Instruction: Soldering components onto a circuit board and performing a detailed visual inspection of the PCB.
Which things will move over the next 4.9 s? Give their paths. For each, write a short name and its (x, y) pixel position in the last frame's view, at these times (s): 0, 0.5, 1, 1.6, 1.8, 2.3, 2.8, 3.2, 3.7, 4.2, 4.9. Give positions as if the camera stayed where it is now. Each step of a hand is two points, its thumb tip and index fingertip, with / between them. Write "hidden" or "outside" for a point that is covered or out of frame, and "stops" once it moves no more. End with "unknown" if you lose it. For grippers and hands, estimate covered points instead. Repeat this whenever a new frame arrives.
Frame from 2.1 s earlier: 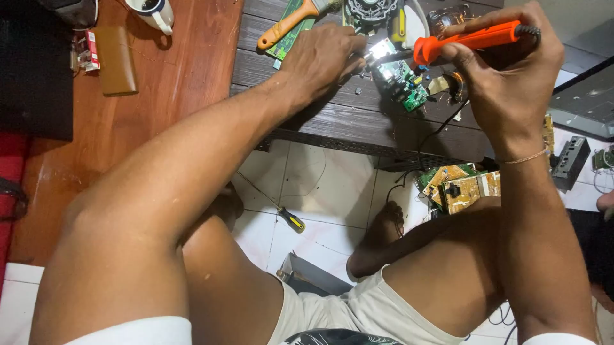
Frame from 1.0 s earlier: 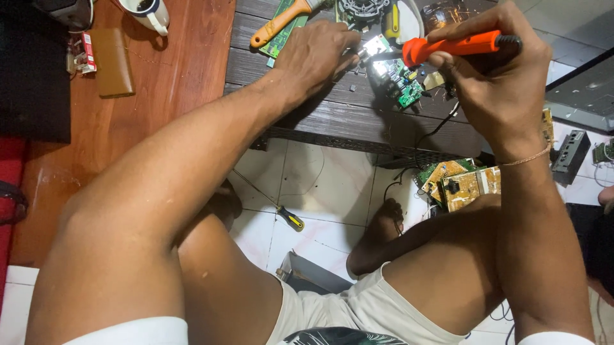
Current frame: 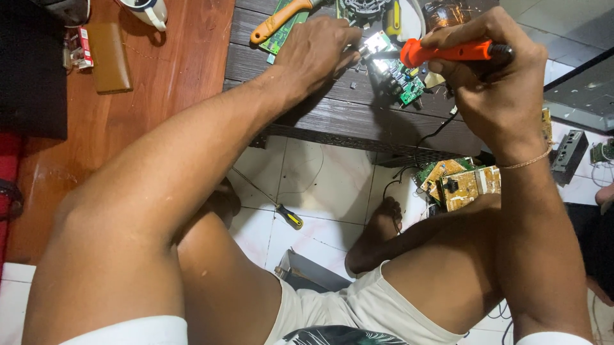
orange soldering iron: (439, 51) (438, 53) (438, 54) (437, 56) (437, 57) (436, 57) (439, 53) (441, 52) (441, 53) (465, 35) (461, 39)
right hand: (423, 60)/(447, 46) (433, 58)/(439, 52) (443, 59)/(440, 57) (437, 61)/(441, 61) (436, 61)/(439, 62) (434, 60)/(440, 64) (436, 60)/(444, 57) (433, 62)/(445, 55) (426, 59)/(447, 54) (450, 34)/(482, 19) (445, 37)/(474, 21)

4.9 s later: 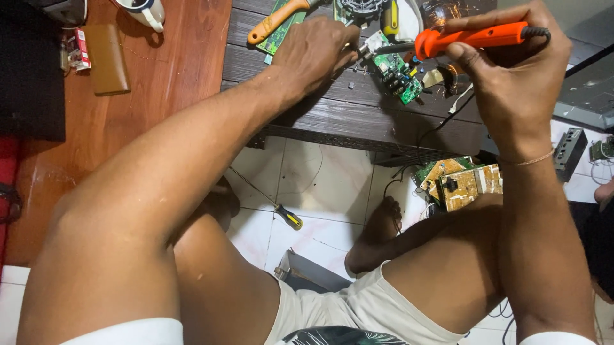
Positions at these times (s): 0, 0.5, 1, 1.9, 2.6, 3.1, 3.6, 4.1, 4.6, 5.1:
right hand: (442, 38)/(471, 23) (440, 41)/(469, 27) (441, 41)/(466, 29) (441, 37)/(469, 29) (432, 40)/(459, 30) (439, 37)/(468, 26) (433, 40)/(459, 29) (435, 38)/(461, 29) (440, 32)/(470, 22) (440, 38)/(474, 26)

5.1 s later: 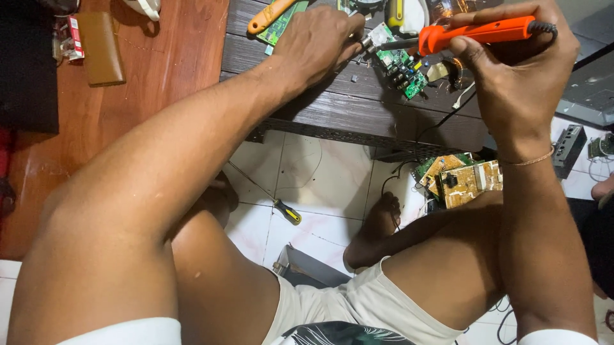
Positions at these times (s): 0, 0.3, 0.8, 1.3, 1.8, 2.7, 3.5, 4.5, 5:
orange soldering iron: (462, 34) (463, 35) (464, 33) (460, 38) (475, 32) (574, 4) outside (356, 161) (358, 157)
left hand: (358, 44)/(350, 34) (357, 43)/(350, 34) (359, 43)/(351, 33) (359, 44)/(350, 34) (358, 42)/(350, 32) (359, 29)/(365, 9) outside (295, 249)/(289, 216) (314, 241)/(307, 210)
right hand: (448, 30)/(485, 18) (448, 29)/(482, 15) (447, 28)/(483, 17) (446, 34)/(471, 25) (460, 26)/(499, 14) outside outside (363, 167)/(359, 172) (368, 173)/(371, 186)

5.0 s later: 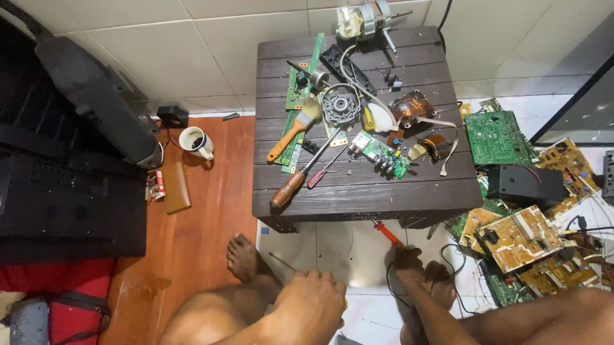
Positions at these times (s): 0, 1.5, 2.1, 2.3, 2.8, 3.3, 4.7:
small green circuit board with metal tuner and jacks: (380, 153) (380, 153) (380, 153) (380, 153) (380, 153) (380, 153) (362, 121)
left hand: (343, 323)/(333, 292) (300, 210)/(292, 196) (304, 198)/(288, 185) (300, 184)/(292, 168) (322, 165)/(321, 161) (339, 153)/(336, 149) (346, 130)/(334, 96)
right hand: (399, 244)/(408, 257) (327, 176)/(328, 177) (341, 169)/(340, 164) (332, 142)/(323, 125) (379, 115)/(373, 106) (407, 140)/(406, 138) (396, 135)/(394, 127)

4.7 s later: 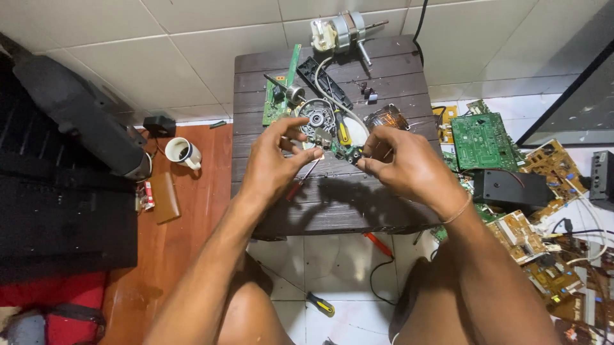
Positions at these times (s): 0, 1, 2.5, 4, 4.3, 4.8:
small green circuit board with metal tuner and jacks: (334, 147) (335, 141) (339, 137) (346, 155) stops
left hand: (319, 155)/(306, 121) (317, 144)/(309, 111) (311, 131)/(323, 131) (344, 169)/(350, 143) (346, 168)/(360, 147) (349, 168)/(365, 158)
right hand: (366, 161)/(366, 152) (364, 154)/(361, 146) (359, 152)/(361, 148) (364, 131)/(362, 116) (363, 135)/(366, 116) (362, 136)/(365, 117)

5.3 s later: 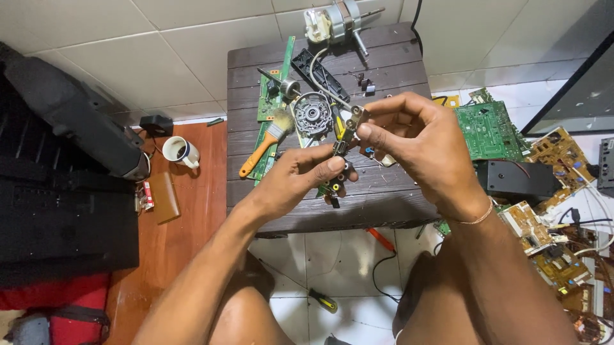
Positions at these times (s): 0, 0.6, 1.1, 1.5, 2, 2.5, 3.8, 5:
small green circuit board with metal tuner and jacks: (341, 153) (341, 153) (340, 154) (341, 152) (340, 154) (337, 154) (335, 154) (330, 145)
left hand: (343, 161)/(356, 177) (343, 161)/(359, 164) (342, 162)/(360, 159) (339, 157)/(360, 164) (330, 150)/(357, 174) (330, 148)/(354, 180) (330, 144)/(348, 178) (312, 130)/(352, 148)
right hand: (359, 131)/(364, 113) (357, 134)/(367, 114) (354, 136)/(367, 117) (352, 135)/(366, 119) (367, 120)/(367, 106) (363, 123)/(364, 121) (365, 123)/(360, 112) (354, 132)/(359, 135)

